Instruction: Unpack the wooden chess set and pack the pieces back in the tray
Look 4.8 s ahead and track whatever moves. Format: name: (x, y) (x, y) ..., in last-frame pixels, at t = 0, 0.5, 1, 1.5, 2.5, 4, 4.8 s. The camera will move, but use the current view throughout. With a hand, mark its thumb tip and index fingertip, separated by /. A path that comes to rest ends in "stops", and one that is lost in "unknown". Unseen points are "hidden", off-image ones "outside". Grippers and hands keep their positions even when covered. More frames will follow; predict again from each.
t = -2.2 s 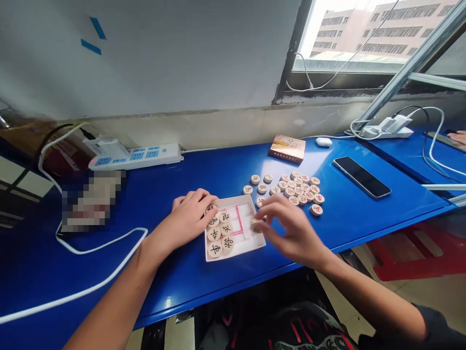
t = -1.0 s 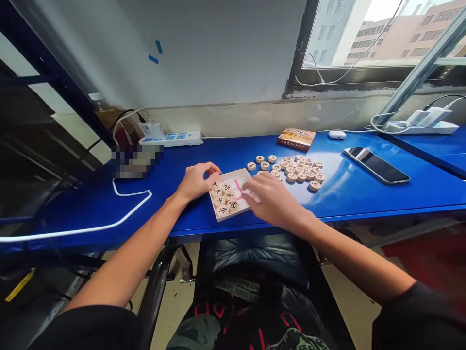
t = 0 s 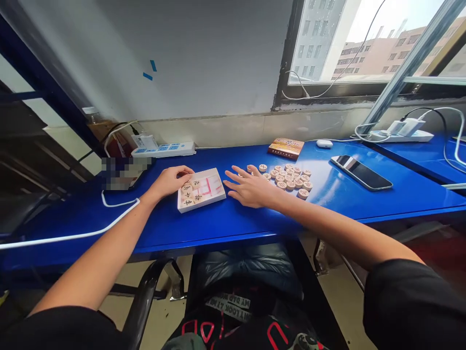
white square tray: (202, 191) (228, 194) (224, 192) (219, 191) (218, 190) (219, 189) (210, 200)
round wooden chess piece: (196, 184) (196, 184) (237, 161) (247, 171) hidden hidden hidden
round wooden chess piece: (198, 198) (198, 198) (198, 198) (227, 197) hidden hidden hidden
round wooden chess piece: (187, 194) (187, 194) (187, 194) (187, 194) (187, 194) (224, 167) (249, 179)
left hand: (192, 177)/(194, 178) (214, 176)/(217, 178) (206, 180)/(210, 179) (203, 180)/(208, 180) (198, 179)/(202, 179) stops
right hand: (229, 192)/(224, 183) (242, 173)/(242, 171) (239, 165)/(236, 165) (227, 199)/(226, 201) (227, 172)/(229, 174) (225, 168)/(223, 165) (200, 187)/(200, 188)

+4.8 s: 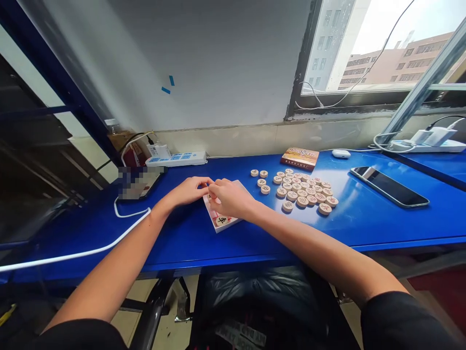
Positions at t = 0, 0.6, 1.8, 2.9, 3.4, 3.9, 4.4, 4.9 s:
white square tray: (223, 211) (223, 207) (219, 202) (216, 196) stops
pile of wooden chess pieces: (303, 192) (303, 192) (294, 189) (299, 186) (299, 185) (296, 191) stops
left hand: (212, 191)/(215, 192) (211, 189)/(214, 190) (216, 189)/(218, 180) (282, 172)/(266, 169) (283, 171)/(270, 166) (286, 187)/(276, 170) (287, 183)/(282, 175) (287, 185)/(282, 176)
right hand: (214, 198)/(213, 198) (226, 200)/(224, 197) (263, 179)/(262, 175) (294, 176)/(282, 171) (300, 177)/(292, 163) (296, 180)/(290, 173) (311, 201)/(299, 180) (307, 188)/(297, 172)

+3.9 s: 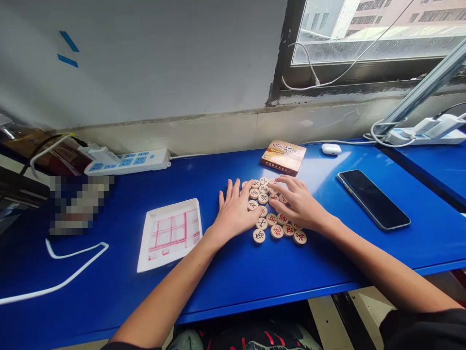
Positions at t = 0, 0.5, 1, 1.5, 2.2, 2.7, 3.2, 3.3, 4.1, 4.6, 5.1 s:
folded red-lined chessboard sheet: (171, 234) (171, 234) (171, 234) (171, 234) (171, 234) (171, 234) (171, 234) (176, 236) (147, 245) (224, 321) (227, 281)
pile of wooden chess pieces: (273, 210) (269, 208) (270, 209) (270, 211) (268, 216) (265, 217) stops
left hand: (261, 207)/(252, 181) (261, 206)/(258, 189) (262, 209)/(259, 191) (268, 214)/(261, 194) (265, 188)/(256, 175) (157, 212)/(162, 194) (166, 218)/(174, 212) (173, 230)/(179, 221) (138, 244)/(140, 232) (223, 325)/(219, 276) (236, 276)/(237, 247)
right hand: (272, 203)/(267, 188) (285, 231)/(276, 202) (283, 215)/(275, 190) (272, 202)/(268, 182) (266, 181)/(262, 171) (276, 268)/(273, 255) (238, 280)/(236, 273) (224, 285)/(220, 276) (207, 308)/(206, 275) (231, 326)/(229, 316) (233, 270)/(230, 261)

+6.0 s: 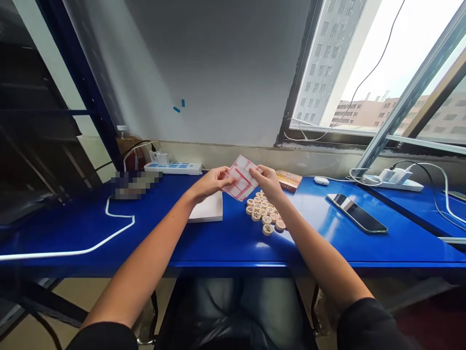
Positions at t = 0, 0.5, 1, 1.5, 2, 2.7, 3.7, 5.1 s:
folded red-lined chessboard sheet: (241, 179) (244, 189) (244, 192) (250, 185) (249, 181) (233, 187) (237, 185) (239, 180)
left hand: (240, 178)/(238, 177) (237, 166)/(246, 178) (247, 189)/(245, 188) (237, 179)/(246, 176) (247, 181)/(247, 176) (226, 178)/(226, 181) (237, 185)/(235, 174) (230, 183)/(226, 183)
right hand: (249, 168)/(253, 177) (257, 161)/(260, 174) (258, 160)/(259, 171) (265, 155)/(264, 165) (263, 156)/(261, 164) (235, 192)/(242, 164) (244, 181)/(246, 183) (245, 177)/(246, 182)

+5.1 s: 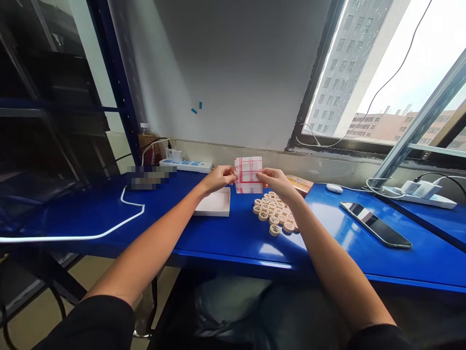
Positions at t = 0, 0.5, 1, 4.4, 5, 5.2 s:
folded red-lined chessboard sheet: (248, 175) (247, 175) (247, 176) (240, 168) (239, 177) (238, 181)
left hand: (239, 179)/(235, 179) (241, 177)/(239, 178) (241, 177)/(240, 178) (241, 170)/(240, 172) (240, 163)/(240, 179) (237, 163)/(241, 175)

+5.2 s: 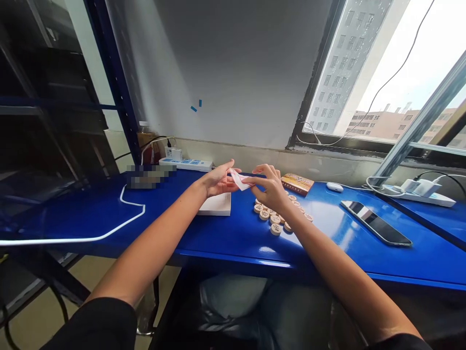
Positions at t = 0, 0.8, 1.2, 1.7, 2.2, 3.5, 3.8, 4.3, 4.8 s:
folded red-lined chessboard sheet: (238, 180) (209, 200) (211, 200) (227, 189) hidden (212, 187) (216, 193) (209, 189) (212, 198)
left hand: (237, 162)/(241, 174) (206, 197)/(207, 191) (213, 194)/(215, 188) (215, 193)/(224, 185) (193, 187)/(198, 181) (202, 194)/(206, 183) (192, 187)/(197, 181) (203, 185)/(204, 176) (199, 190)/(202, 179)
right hand: (252, 185)/(242, 183) (246, 192)/(242, 184) (243, 196)/(239, 190) (235, 187)/(232, 190) unknown

